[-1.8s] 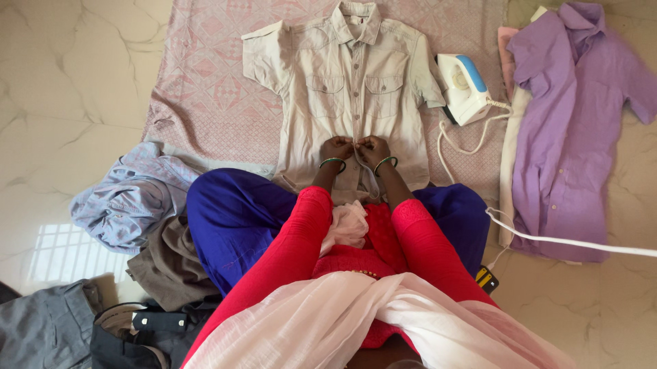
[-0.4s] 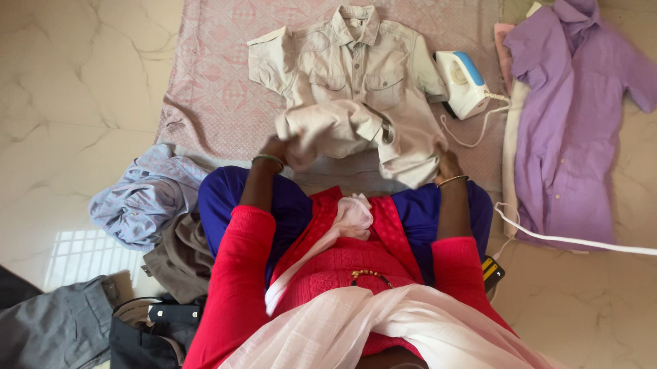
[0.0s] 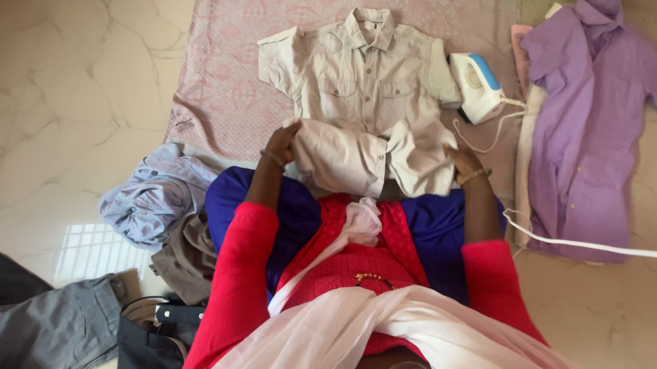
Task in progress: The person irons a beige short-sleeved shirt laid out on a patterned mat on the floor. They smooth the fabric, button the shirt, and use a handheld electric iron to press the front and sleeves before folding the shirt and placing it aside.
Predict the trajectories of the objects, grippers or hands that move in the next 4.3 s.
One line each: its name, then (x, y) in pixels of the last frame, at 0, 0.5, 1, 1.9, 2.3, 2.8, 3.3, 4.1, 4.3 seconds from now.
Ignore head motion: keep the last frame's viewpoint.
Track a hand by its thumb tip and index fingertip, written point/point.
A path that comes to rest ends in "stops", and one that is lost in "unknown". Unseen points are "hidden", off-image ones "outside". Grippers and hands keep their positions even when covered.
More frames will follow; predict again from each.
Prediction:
beige short-sleeved shirt: (368, 107) (376, 22) (381, 17) (355, 68) (353, 66) stops
left hand: (301, 122)/(306, 125) (291, 3)/(296, 0) (276, 28)/(279, 17) (307, 157)/(298, 151) (329, 171)/(331, 141) (324, 159)/(323, 132) (323, 160)/(328, 142) (313, 171)/(311, 164) (288, 144)/(276, 142)
right hand: (441, 146)/(448, 137) (465, 40)/(488, 30) (446, 55)/(470, 48) (405, 160)/(406, 153) (389, 158)/(399, 135) (394, 152)/(398, 147) (400, 170)/(394, 156) (384, 183)/(382, 184) (384, 166)/(384, 165)

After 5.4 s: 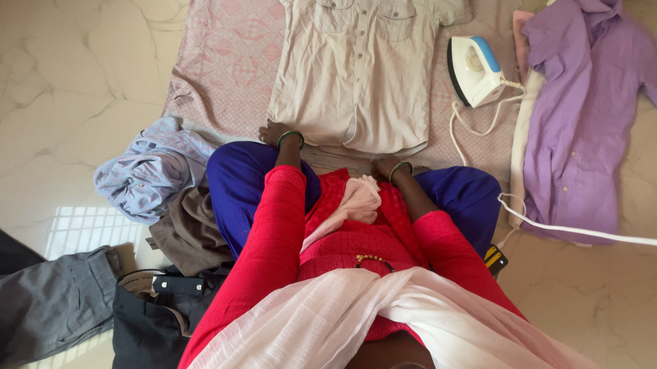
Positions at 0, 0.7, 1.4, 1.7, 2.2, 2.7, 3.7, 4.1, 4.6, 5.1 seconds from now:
beige short-sleeved shirt: (357, 51) (371, 55) (365, 67) (361, 63) (364, 61) (369, 54) (363, 53) (363, 51) (364, 57) (364, 59)
left hand: (288, 130)/(275, 126) (365, 140)/(358, 139) (348, 144)/(341, 136) (351, 139)/(354, 128) (346, 142)/(338, 133) (367, 148)/(369, 136) (358, 92)/(355, 91) (359, 94)/(358, 91) (361, 95)/(356, 94) (354, 91)/(354, 88)
right hand: (368, 157)/(374, 164) (428, 145)/(426, 144) (389, 163)/(392, 149) (396, 151)/(395, 148) (387, 155)/(390, 141) (362, 108)/(376, 97) (360, 96)/(368, 98) (361, 98)/(366, 97) (360, 96)/(365, 98) (364, 93)/(364, 97)

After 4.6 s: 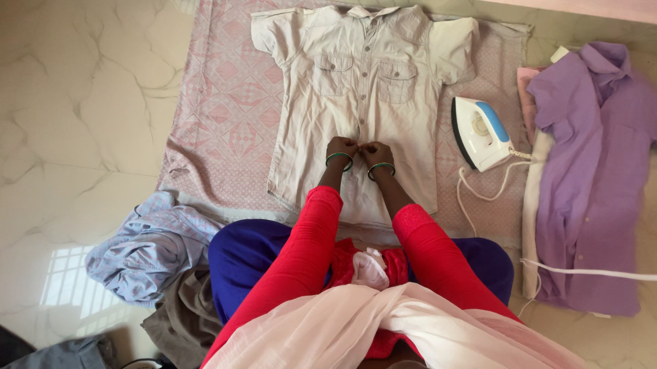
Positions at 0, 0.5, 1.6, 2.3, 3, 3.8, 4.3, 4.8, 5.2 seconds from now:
beige short-sleeved shirt: (359, 112) (359, 113) (357, 108) (359, 107) (357, 105) (354, 110) (356, 105) (350, 100) (353, 124)
left hand: (359, 145)/(355, 145) (353, 142)/(352, 139) (360, 163)/(355, 163) (361, 161)/(361, 161) (353, 160)/(353, 164) (295, 157)/(289, 154) (271, 166)/(267, 166) (275, 146)/(271, 143) (278, 145)/(273, 148)
right hand: (359, 145)/(364, 148) (362, 143)/(363, 146) (362, 164)/(367, 163) (360, 163)/(361, 162) (352, 163)/(355, 166) (410, 160)/(417, 153) (424, 172)/(434, 179) (428, 167)/(440, 166) (422, 151)/(432, 153)

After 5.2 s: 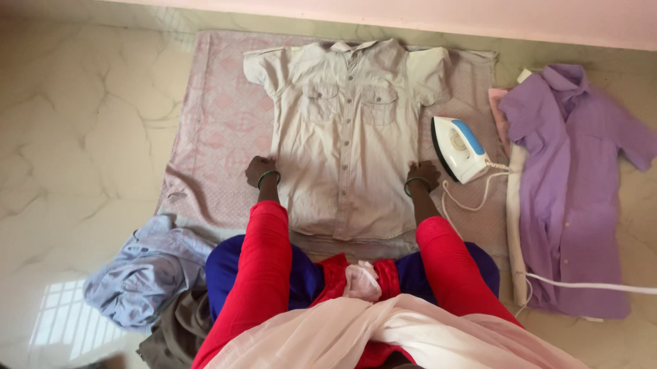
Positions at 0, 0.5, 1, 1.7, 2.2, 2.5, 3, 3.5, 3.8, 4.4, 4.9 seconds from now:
beige short-sleeved shirt: (346, 136) (351, 114) (343, 129) (352, 125) (353, 125) (350, 126) (353, 118) (353, 120) (351, 122) (356, 126) (356, 122)
white and blue electric iron: (460, 149) (460, 149) (445, 133) (465, 139) (458, 139) (466, 139) (398, 181) (414, 120) (409, 121) (390, 157) (384, 101)
left hand: (272, 157)/(267, 160) (277, 156)/(268, 158) (358, 224)/(366, 196) (359, 212)/(353, 171) (356, 216)/(349, 171) (354, 216)/(347, 171) (351, 220)/(346, 168) (350, 225)/(348, 170) (349, 225)/(347, 171) (344, 258)/(352, 219) (353, 252)/(357, 218)
right hand: (415, 162)/(425, 164) (416, 169)/(433, 170) (443, 137)/(456, 124) (363, 161)/(375, 142) (464, 140)/(484, 126) (467, 140)/(487, 129) (397, 186)/(404, 154) (417, 121)/(423, 91) (409, 121)/(417, 91) (386, 153)/(395, 127) (383, 97)/(387, 70)

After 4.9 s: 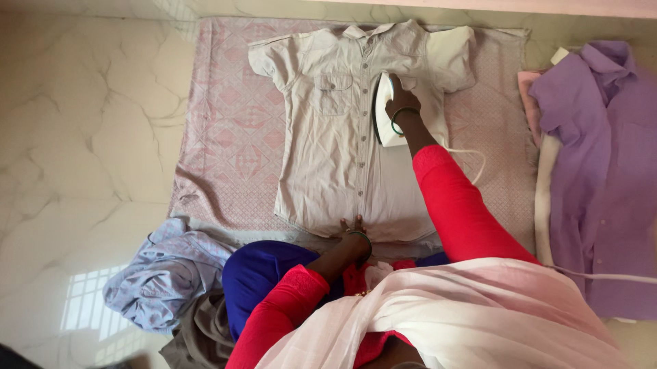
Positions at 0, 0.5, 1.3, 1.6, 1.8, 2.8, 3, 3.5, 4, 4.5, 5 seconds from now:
beige short-sleeved shirt: (362, 129) (365, 127) (369, 131) (369, 134) (369, 136) (377, 135) (380, 136) (376, 139) (374, 138) (364, 132) (367, 138)
white and blue electric iron: (390, 109) (384, 185) (373, 166) (369, 124) (366, 101) (330, 154) (329, 118) (315, 182) (319, 113) (317, 163) (341, 182)
left hand: (364, 264)/(367, 228) (357, 268)/(357, 236) (357, 266)/(356, 240) (359, 264)/(356, 240) (359, 258)/(355, 236) (297, 209)/(291, 209) (298, 211)/(292, 213) (296, 207)/(292, 210) (297, 210)/(293, 214) (288, 202)/(289, 207) (286, 208)/(284, 209)
right hand: (389, 103)/(393, 75) (385, 183)/(388, 153) (373, 164)/(378, 136) (367, 118)/(371, 90) (365, 91)/(370, 64) (333, 153)/(331, 121) (328, 113)/(331, 81) (318, 182)/(316, 150) (317, 109)/(320, 80) (319, 165)/(320, 133) (343, 180)/(350, 151)

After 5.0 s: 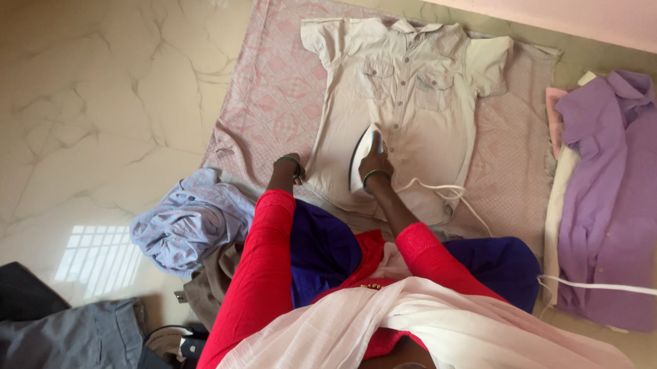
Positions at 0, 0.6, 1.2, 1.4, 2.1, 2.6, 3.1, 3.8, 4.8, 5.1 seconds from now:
white and blue electric iron: (366, 160) (375, 134) (373, 131) (377, 118) (389, 168) (426, 149) (443, 145) (556, 136) (513, 123) (513, 123)
left hand: (304, 180)/(302, 181) (306, 182)/(302, 183) (303, 173)/(298, 165) (303, 171)/(300, 165) (331, 168)/(328, 146) (380, 226)/(396, 188) (380, 213)/(396, 189) (380, 212)/(395, 188) (318, 160)/(299, 153) (309, 140)/(299, 141)
right hand: (367, 160)/(379, 132) (374, 131)/(391, 102) (371, 130)/(385, 101) (374, 114)/(388, 85) (399, 168)/(417, 139) (423, 146)/(444, 121) (446, 139)/(464, 117) (535, 152)/(557, 143) (427, 183)/(448, 175) (445, 172)/(456, 164)

